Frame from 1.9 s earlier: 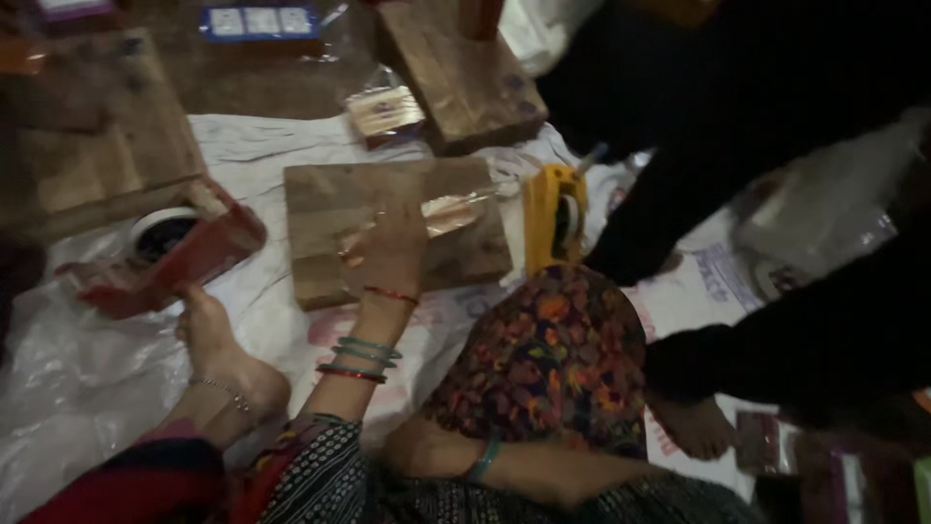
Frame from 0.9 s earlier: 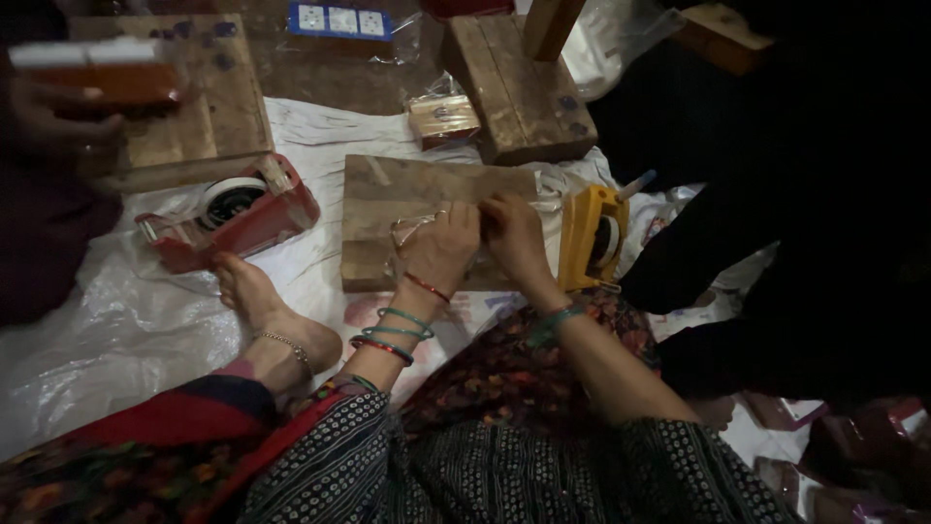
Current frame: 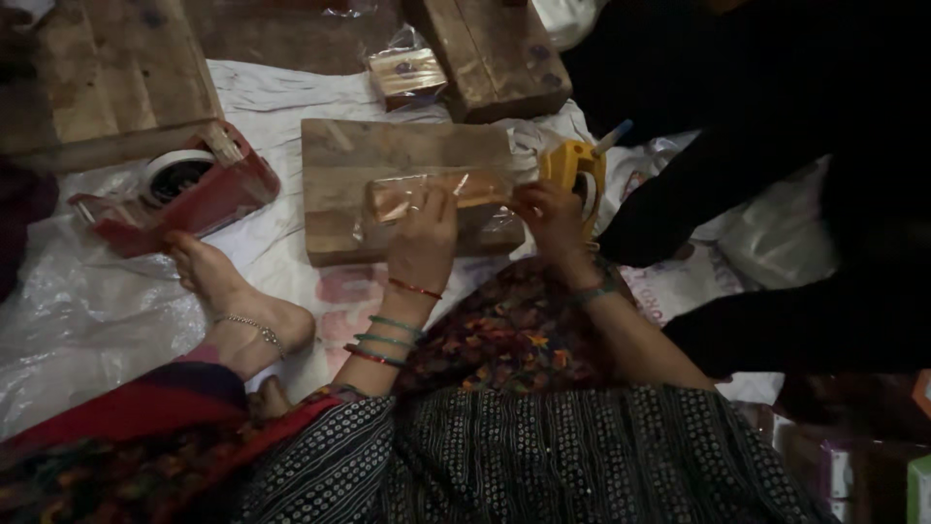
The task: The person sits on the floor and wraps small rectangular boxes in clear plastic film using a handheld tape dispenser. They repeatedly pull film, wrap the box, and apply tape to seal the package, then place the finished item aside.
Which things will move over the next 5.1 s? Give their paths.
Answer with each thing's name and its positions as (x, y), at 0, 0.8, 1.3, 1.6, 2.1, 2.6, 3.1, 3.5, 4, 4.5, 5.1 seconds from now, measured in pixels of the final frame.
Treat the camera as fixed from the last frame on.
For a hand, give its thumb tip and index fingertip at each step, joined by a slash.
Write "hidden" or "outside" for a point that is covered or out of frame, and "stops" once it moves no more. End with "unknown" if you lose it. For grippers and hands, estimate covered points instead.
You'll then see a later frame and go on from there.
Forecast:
yellow tape dispenser: (576, 183) (570, 197) (572, 194) (580, 177) (569, 147) (551, 178) stops
left hand: (439, 212)/(442, 190) (430, 199)/(430, 195) (436, 203)/(436, 189) (436, 203)/(436, 195) (438, 207)/(441, 194) (434, 207)/(437, 188) (431, 210)/(436, 186) (435, 205)/(437, 186) (437, 198)/(438, 186) (440, 199)/(445, 187) (434, 195)/(438, 148)
right hand: (515, 206)/(516, 197) (555, 231)/(577, 238) (565, 228)/(582, 230) (594, 175)/(617, 180) (592, 148)/(609, 151) (569, 230)/(599, 207) (580, 186)/(586, 182) (610, 217)/(611, 216) (586, 225)/(585, 226) (598, 187)/(613, 186) (454, 163)/(470, 162)

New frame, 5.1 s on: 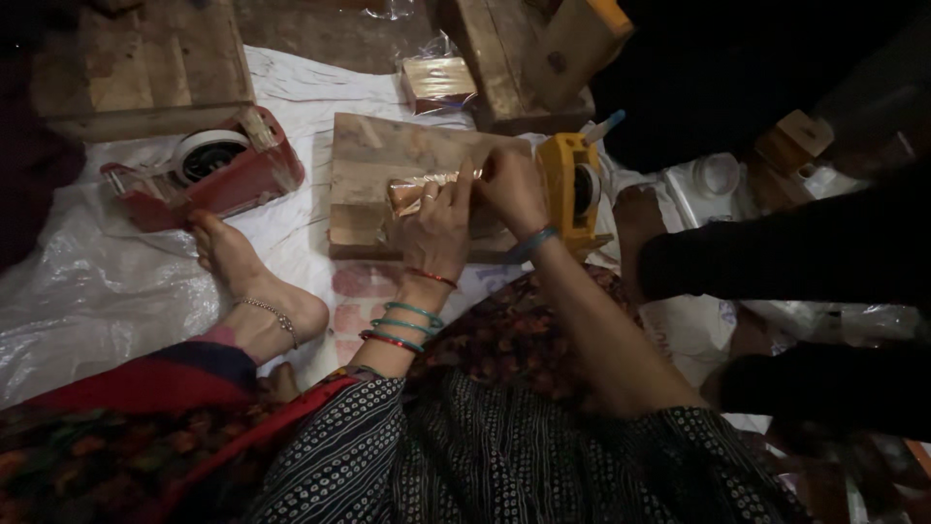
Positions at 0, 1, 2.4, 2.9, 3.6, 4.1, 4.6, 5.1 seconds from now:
orange-brown box in clear plastic film: (454, 196) (453, 194) (437, 197) stops
left hand: (457, 202)/(467, 158) (453, 219)/(458, 173) (404, 200)/(413, 181) (390, 195)/(392, 190) (405, 189)/(410, 172) (409, 189)/(411, 165) (395, 187)/(403, 178) (392, 210)/(398, 189)
right hand: (475, 172)/(490, 172) (490, 215)/(509, 203) (457, 223)/(454, 164) (455, 226)/(453, 162) (453, 227)/(454, 164) (455, 221)/(451, 163) (451, 223)/(449, 162) (436, 215)/(443, 157)

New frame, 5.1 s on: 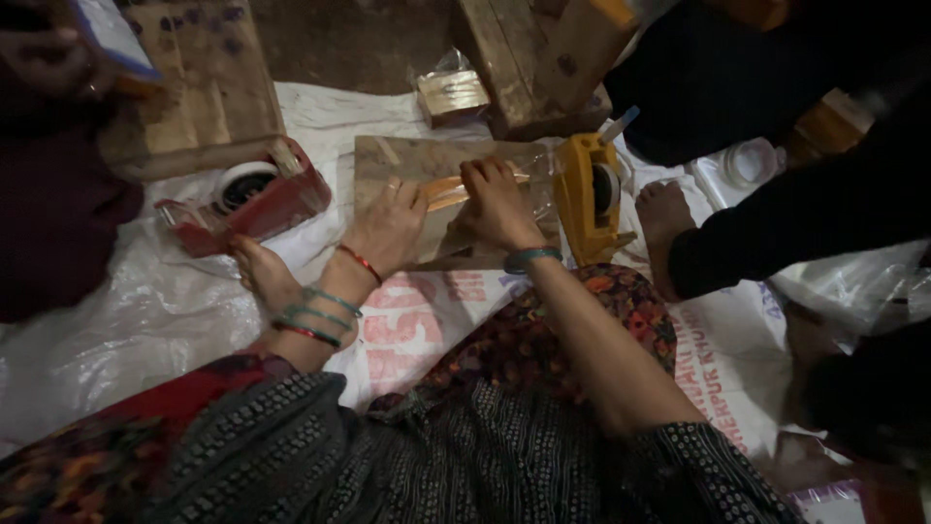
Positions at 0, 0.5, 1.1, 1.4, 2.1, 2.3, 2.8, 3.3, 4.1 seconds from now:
orange-brown box in clear plastic film: (454, 201) (461, 210) (458, 215) (460, 215) (461, 210) (465, 212) (470, 210) (477, 205) (482, 206)
left hand: (415, 221)/(419, 200) (424, 222)/(424, 210) (415, 229)/(417, 216) (417, 230)/(415, 219) (425, 225)/(424, 214) (428, 225)/(428, 215) (443, 221)/(446, 202) (451, 215)/(455, 191) (452, 227)/(438, 186)
right hand: (459, 222)/(463, 166) (578, 194)/(599, 165) (617, 206)/(614, 210) (628, 256)/(626, 257) (633, 230)/(626, 232) (576, 195)/(571, 190) (460, 189)/(471, 179) (462, 196)/(474, 184) (536, 232)/(548, 228)

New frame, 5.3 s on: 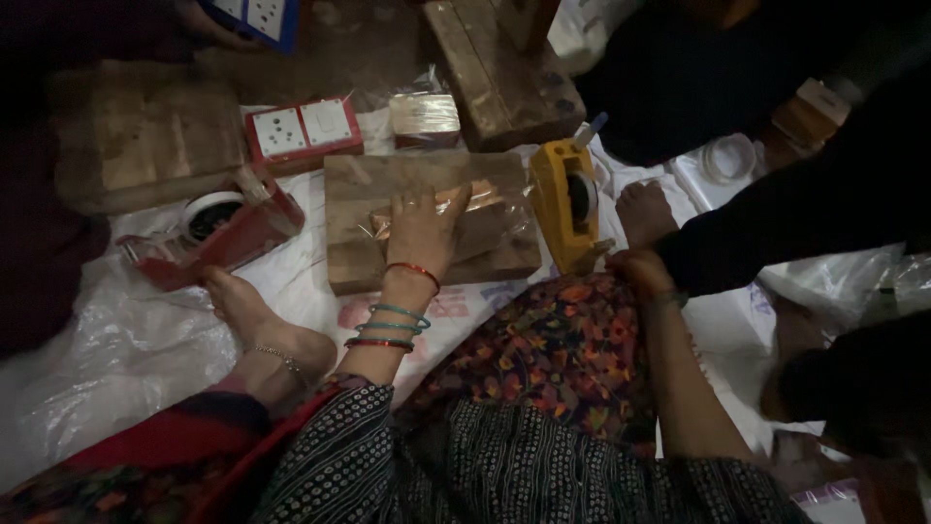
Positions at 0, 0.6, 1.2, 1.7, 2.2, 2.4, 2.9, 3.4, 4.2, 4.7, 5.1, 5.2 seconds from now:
orange-brown box in clear plastic film: (436, 218) (445, 217) (446, 223) (462, 219) (445, 220) (445, 221) (444, 224) (464, 184) (449, 204) (451, 206) (453, 213) (453, 214)
left hand: (453, 222)/(468, 182) (449, 219)/(470, 184) (476, 216)/(449, 156) (482, 215)/(484, 186) (479, 219)/(479, 194) (478, 218)/(479, 195) (472, 248)/(458, 202) (453, 229)/(426, 174) (456, 224)/(479, 153) (434, 200)/(441, 203) (427, 204)/(432, 206) (427, 202)/(433, 200)
right hand: (611, 259)/(611, 260) (590, 259)/(596, 261) (541, 189)/(538, 185) (496, 199)/(512, 191) (492, 202)/(503, 192) (506, 217)/(516, 205) (500, 266)/(505, 259) (489, 274)/(492, 276) (521, 216)/(527, 161) (469, 230)/(443, 179) (462, 211)/(448, 194) (462, 203)/(450, 188)

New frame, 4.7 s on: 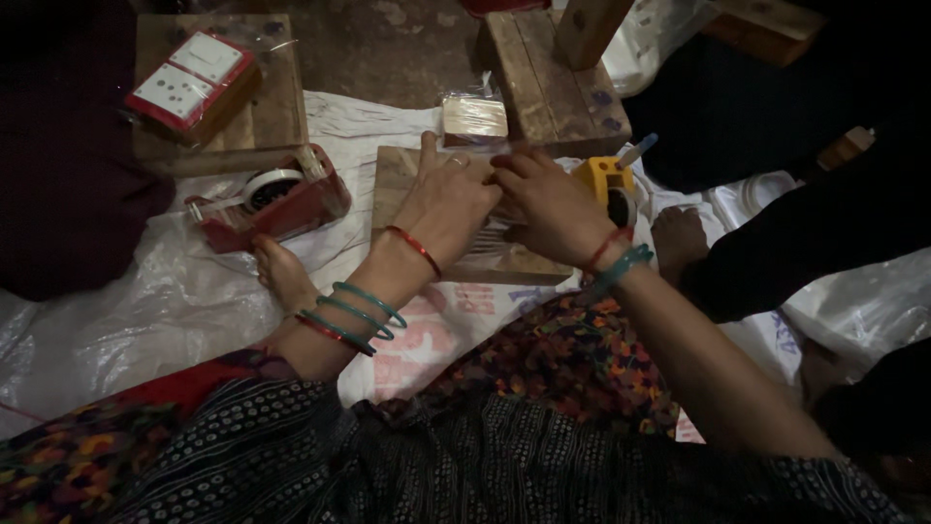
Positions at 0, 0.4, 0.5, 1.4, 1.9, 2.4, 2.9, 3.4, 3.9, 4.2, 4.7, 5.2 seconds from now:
orange-brown box in clear plastic film: (498, 207) (498, 214) (498, 215) (497, 204) (499, 217) (479, 213) (497, 213) (489, 230) (492, 213) (515, 209) (493, 193) (494, 191)
left hand: (484, 198)/(488, 202) (475, 202)/(478, 205) (475, 200)/(480, 200) (509, 202)/(498, 177) (506, 252)/(510, 240) (418, 176)/(486, 161) (484, 196)/(493, 187) (491, 201)/(492, 195) (512, 198)/(508, 182) (539, 215)/(535, 157) (495, 209)/(493, 200) (493, 171)/(480, 166)
right hand: (511, 232)/(493, 180) (507, 212)/(495, 195) (508, 205)/(498, 190) (576, 164)/(580, 143) (496, 252)/(512, 197) (493, 252)/(476, 209) (481, 261)/(472, 215) (499, 259)/(486, 246) (498, 195)/(503, 138) (517, 192)/(515, 142) (514, 184)/(520, 165) (512, 183)/(512, 166)

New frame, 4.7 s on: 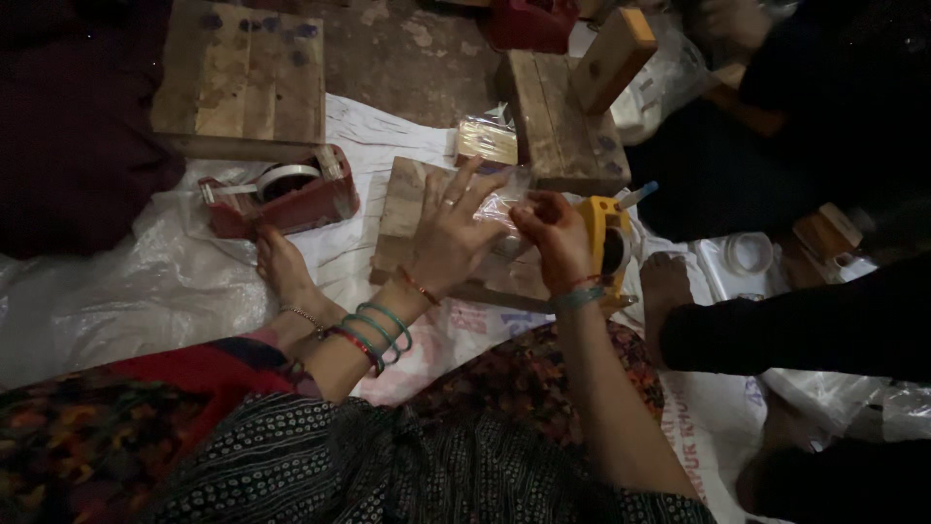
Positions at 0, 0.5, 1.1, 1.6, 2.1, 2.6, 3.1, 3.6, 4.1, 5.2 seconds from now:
orange-brown box in clear plastic film: (499, 218) (500, 217) (494, 215) (500, 218) (486, 223) (479, 222) (483, 228) (498, 228) (491, 237) (490, 235)
left hand: (501, 233)/(500, 225) (501, 198)/(489, 192) (490, 201)/(469, 184) (535, 168)/(541, 154) (536, 178)/(518, 192) (524, 170)/(502, 168) (497, 222)/(487, 194) (511, 203)/(521, 195) (486, 216)/(485, 200) (493, 248)/(495, 240)
right hand: (519, 213)/(526, 196) (518, 211)/(519, 196) (505, 213)/(518, 191) (505, 216)/(515, 195) (504, 211)/(523, 190) (495, 212)/(511, 193) (503, 213)/(514, 198) (504, 218)/(500, 195) (507, 220)/(498, 210) (514, 267)/(525, 218)

